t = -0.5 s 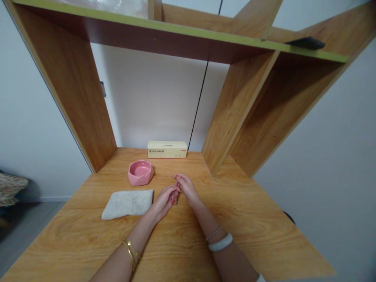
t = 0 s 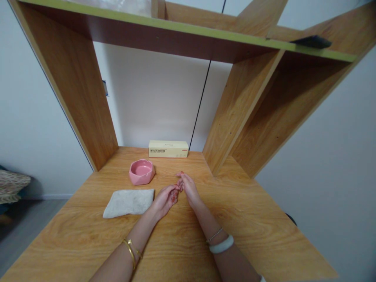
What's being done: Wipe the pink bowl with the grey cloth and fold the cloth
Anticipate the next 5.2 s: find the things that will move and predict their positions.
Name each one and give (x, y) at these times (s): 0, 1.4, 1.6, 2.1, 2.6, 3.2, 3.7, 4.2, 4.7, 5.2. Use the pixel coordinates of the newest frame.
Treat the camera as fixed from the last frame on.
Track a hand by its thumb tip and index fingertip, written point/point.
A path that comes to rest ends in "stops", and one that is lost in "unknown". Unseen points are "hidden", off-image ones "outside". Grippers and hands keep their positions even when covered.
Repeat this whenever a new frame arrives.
pink bowl: (142, 172) (143, 172) (150, 169) (161, 177) (171, 176) (170, 176) (168, 179) (169, 176) (171, 172) (169, 178)
grey cloth: (129, 202) (167, 191) (174, 185) (171, 181) (178, 185) (177, 189) stops
left hand: (177, 187)/(177, 189) (138, 169)/(135, 169) (145, 169)/(143, 167) (160, 178)/(158, 167) (172, 183)/(160, 166) (172, 184)/(162, 165) (166, 186)/(164, 166) (168, 183)/(160, 167) (173, 184)/(161, 167) (168, 186)/(162, 169)
right hand: (180, 173)/(176, 176) (175, 198)/(173, 191) (180, 179)/(181, 181) (172, 173)/(177, 170) (179, 177)/(181, 168) (182, 173)/(187, 164) (179, 178)/(187, 164) (179, 177)/(186, 164) (179, 175)/(183, 165) (180, 176)/(188, 163)

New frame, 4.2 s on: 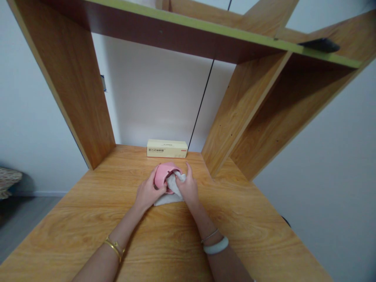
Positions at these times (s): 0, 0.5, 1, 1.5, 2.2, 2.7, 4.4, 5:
grey cloth: (174, 190) (174, 192) (175, 190) (176, 190) (174, 189) (173, 192) (173, 198) (170, 198)
right hand: (178, 178)/(185, 165) (178, 176)/(182, 165) (178, 177)/(187, 164) (178, 174)/(183, 165) (175, 179)/(187, 164) (180, 175)/(186, 164) (178, 178)/(187, 164) (169, 181)/(184, 165)

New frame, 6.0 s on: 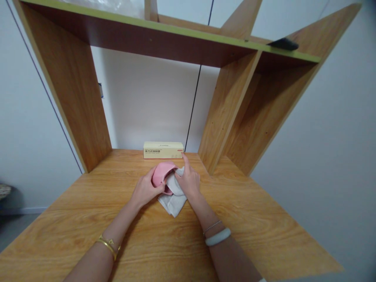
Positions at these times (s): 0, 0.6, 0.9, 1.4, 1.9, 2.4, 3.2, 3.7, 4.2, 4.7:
pink bowl: (163, 176) (163, 176) (164, 176) (163, 175) (165, 170) (165, 171) (160, 170) (158, 169) (193, 173) (193, 171)
grey cloth: (174, 194) (173, 197) (173, 196) (173, 196) (168, 199) (170, 197) (156, 202) stops
left hand: (164, 183)/(161, 167) (163, 182)/(158, 169) (165, 179)/(158, 167) (161, 179)/(155, 167) (164, 179)/(156, 165) (162, 177)/(154, 163) unknown
right hand: (176, 173)/(184, 157) (175, 175)/(180, 161) (176, 173)/(181, 161) (175, 174)/(177, 161) (173, 175)/(173, 168) (176, 173)/(178, 162) (156, 206)/(158, 186) (166, 168)/(166, 168) (201, 171)/(201, 176) (163, 196)/(168, 188)

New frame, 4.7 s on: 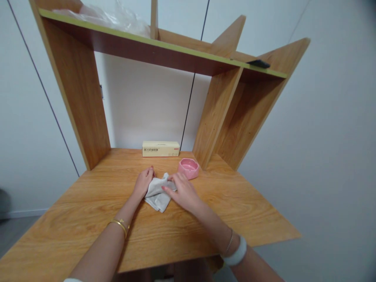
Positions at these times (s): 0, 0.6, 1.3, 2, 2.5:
grey cloth: (160, 193) (170, 191) (184, 199) (185, 206) (186, 208)
left hand: (153, 168)/(155, 178) (160, 161)/(162, 157) (162, 204)/(163, 198) (162, 227)/(162, 229) (161, 208)/(159, 209)
right hand: (165, 186)/(168, 181) (189, 175)/(188, 173) (217, 199)/(213, 195) (224, 216)/(219, 215) (214, 197)/(213, 199)

